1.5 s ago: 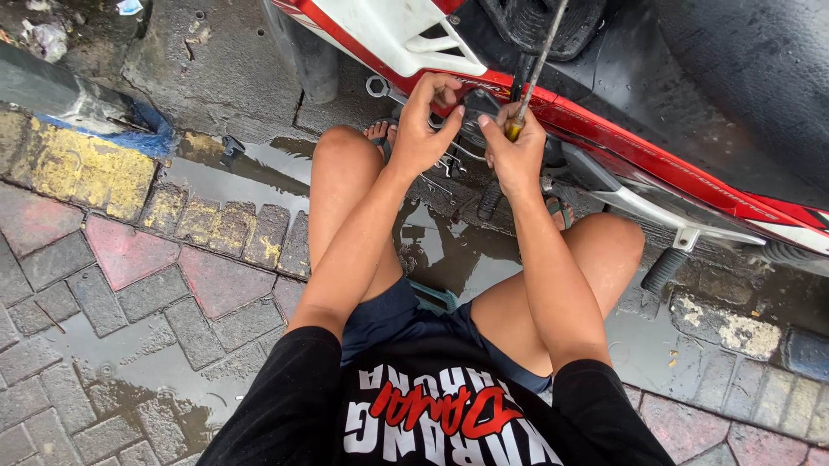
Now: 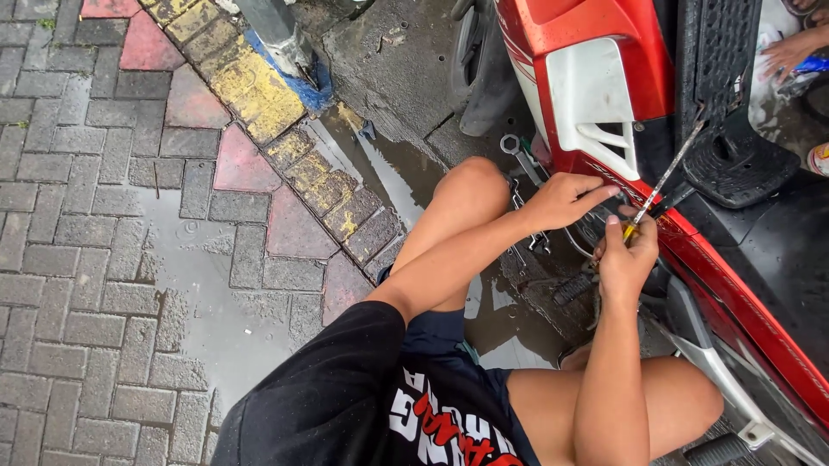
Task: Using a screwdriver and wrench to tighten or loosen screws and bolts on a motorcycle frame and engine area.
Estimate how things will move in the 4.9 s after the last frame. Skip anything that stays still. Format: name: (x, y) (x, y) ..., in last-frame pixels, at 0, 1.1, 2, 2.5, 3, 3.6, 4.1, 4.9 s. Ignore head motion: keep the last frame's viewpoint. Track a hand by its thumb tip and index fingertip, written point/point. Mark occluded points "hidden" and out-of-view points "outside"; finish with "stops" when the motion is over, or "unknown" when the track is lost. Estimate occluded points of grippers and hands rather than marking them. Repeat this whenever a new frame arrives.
yellow-handled screwdriver: (658, 188) (735, 259) (605, 181) (651, 217) (598, 266) (577, 252) (608, 242) (611, 243)
left hand: (609, 189)/(595, 206) (618, 199)/(630, 200) (610, 178)/(611, 173) (607, 180)/(579, 194) (590, 175)/(590, 181) (603, 173)/(581, 192) (608, 175)/(595, 192) (621, 191)/(619, 190)
right hand: (615, 219)/(621, 213) (713, 270)/(703, 269) (598, 231)/(597, 220) (639, 258)/(643, 262) (595, 293)/(574, 277) (564, 282)/(550, 270) (581, 273)/(579, 263) (587, 271)/(584, 263)

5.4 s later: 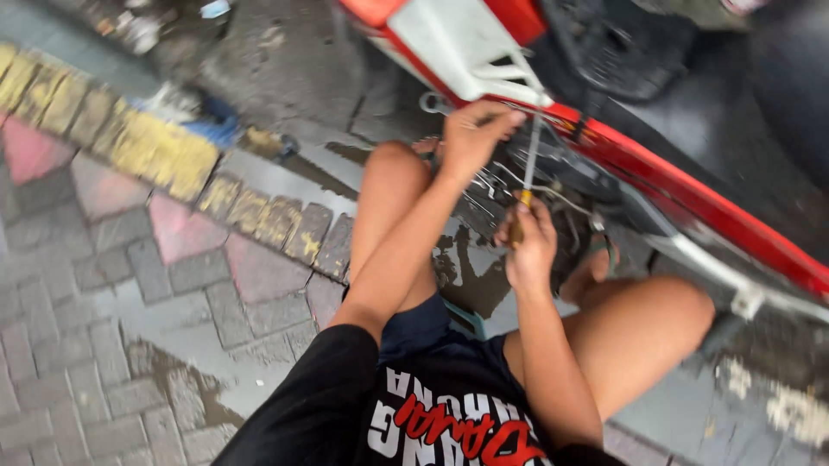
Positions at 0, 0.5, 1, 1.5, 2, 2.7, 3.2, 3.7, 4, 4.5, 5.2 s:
yellow-handled screwdriver: (530, 172) (501, 165) (502, 168) (530, 149) (526, 128) (510, 118) (509, 122) (506, 122) (504, 122) (507, 121) (557, 166)
left hand: (520, 113)/(514, 113) (528, 107)/(522, 103) (521, 96)/(532, 97) (520, 91)/(526, 100) (522, 76)/(538, 71) (516, 73)/(534, 66) (517, 75)/(536, 69) (517, 73)/(536, 71) (516, 72)/(536, 71) (519, 72)/(535, 70) (557, 123)/(529, 138)
right hand: (521, 207)/(517, 197) (518, 197)/(514, 188) (522, 198)/(518, 188) (514, 200)/(516, 190) (509, 187)/(500, 169) (483, 192)/(480, 171) (478, 197)/(482, 172) (477, 196)/(483, 172) (476, 197)/(484, 172) (474, 197)/(477, 179) (504, 215)/(500, 202)

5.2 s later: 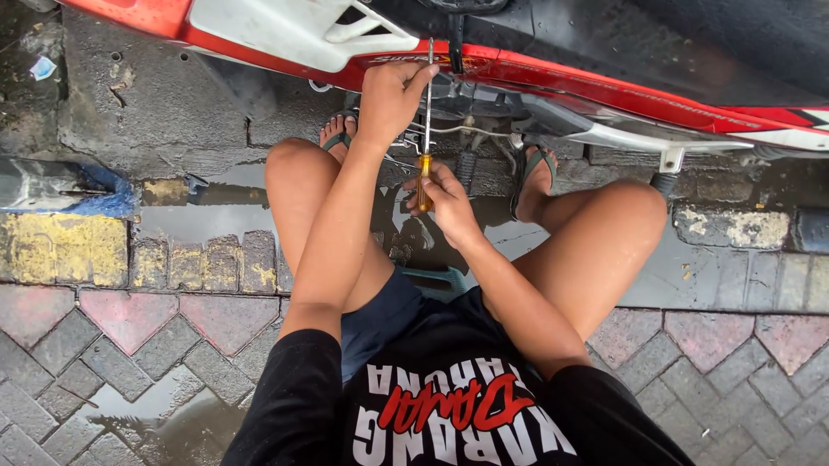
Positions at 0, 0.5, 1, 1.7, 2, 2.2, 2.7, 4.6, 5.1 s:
yellow-handled screwdriver: (427, 127) (439, 146) (425, 147) (397, 173) (387, 127) stops
left hand: (432, 66)/(413, 92) (410, 76)/(403, 88) (379, 118)/(391, 106) (317, 73)/(309, 108) (315, 72)/(305, 99) (315, 76)/(325, 88) (339, 112)/(335, 107) (352, 137)/(339, 120) (356, 140)/(343, 123)
right hand: (425, 178)/(417, 166) (426, 198)/(431, 189) (413, 197)/(416, 182) (406, 192)/(410, 184) (401, 155)/(411, 146) (392, 160)/(407, 146) (400, 168)/(409, 159) (412, 149)/(408, 137) (412, 153)/(412, 154)

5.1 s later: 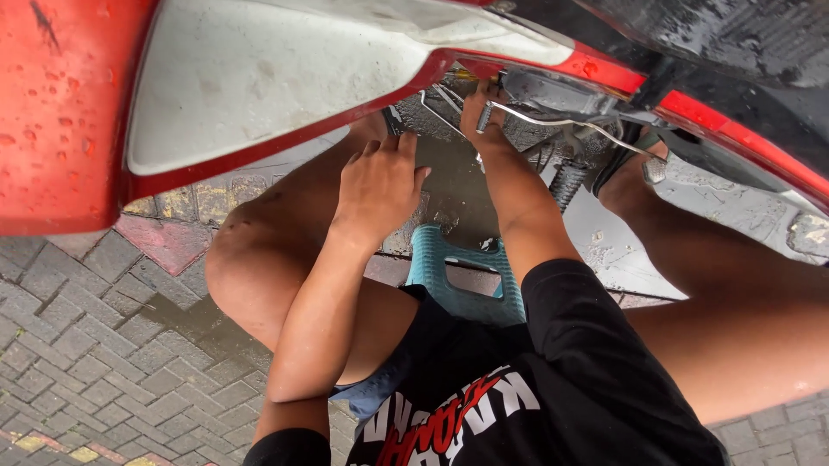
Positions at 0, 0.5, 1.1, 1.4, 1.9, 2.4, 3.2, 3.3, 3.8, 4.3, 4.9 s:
silver ring wrench: (487, 110) (453, 163) (584, 284) (536, 229) (562, 215) (566, 226) (550, 215) (551, 218) (543, 234) (558, 259) (609, 259)
left hand: (424, 173)/(408, 144) (428, 157)/(416, 134) (420, 210)/(418, 188) (461, 221)/(454, 199) (537, 199)/(540, 172) (545, 182)/(536, 156) (526, 179)/(514, 159) (524, 181)/(512, 159) (515, 193)/(526, 176) (543, 207)/(537, 195) (585, 215)/(587, 210)
right hand: (485, 107)/(483, 105) (453, 161)/(441, 160) (608, 275)/(592, 261) (553, 226)/(551, 219) (574, 212)/(571, 206) (577, 214)/(573, 212) (571, 212)/(566, 208) (572, 211)/(568, 210) (567, 223)/(556, 221) (580, 247)/(559, 252) (604, 244)/(587, 241)

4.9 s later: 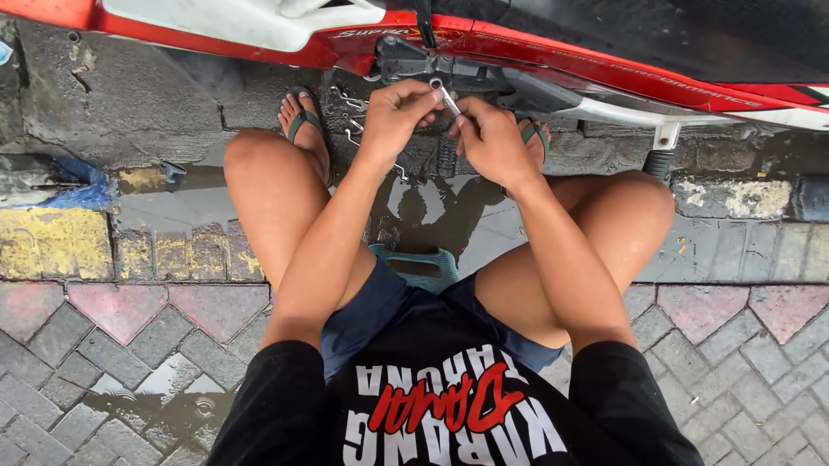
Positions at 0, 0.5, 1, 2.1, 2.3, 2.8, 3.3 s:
silver ring wrench: (452, 105) (479, 90) (469, 93) (380, 181) (370, 169) (363, 134) (377, 151)
left hand: (440, 97)/(442, 97) (412, 75)/(413, 100) (382, 82)/(384, 105) (367, 159)/(385, 163) (373, 165)/(381, 162) (366, 137)/(367, 134) (414, 216)/(413, 231)
right hand: (461, 119)/(451, 123) (471, 99)/(479, 105) (459, 101)/(488, 120) (445, 168)/(453, 131) (448, 164)/(457, 129) (482, 163)/(494, 127) (460, 371)/(457, 313)

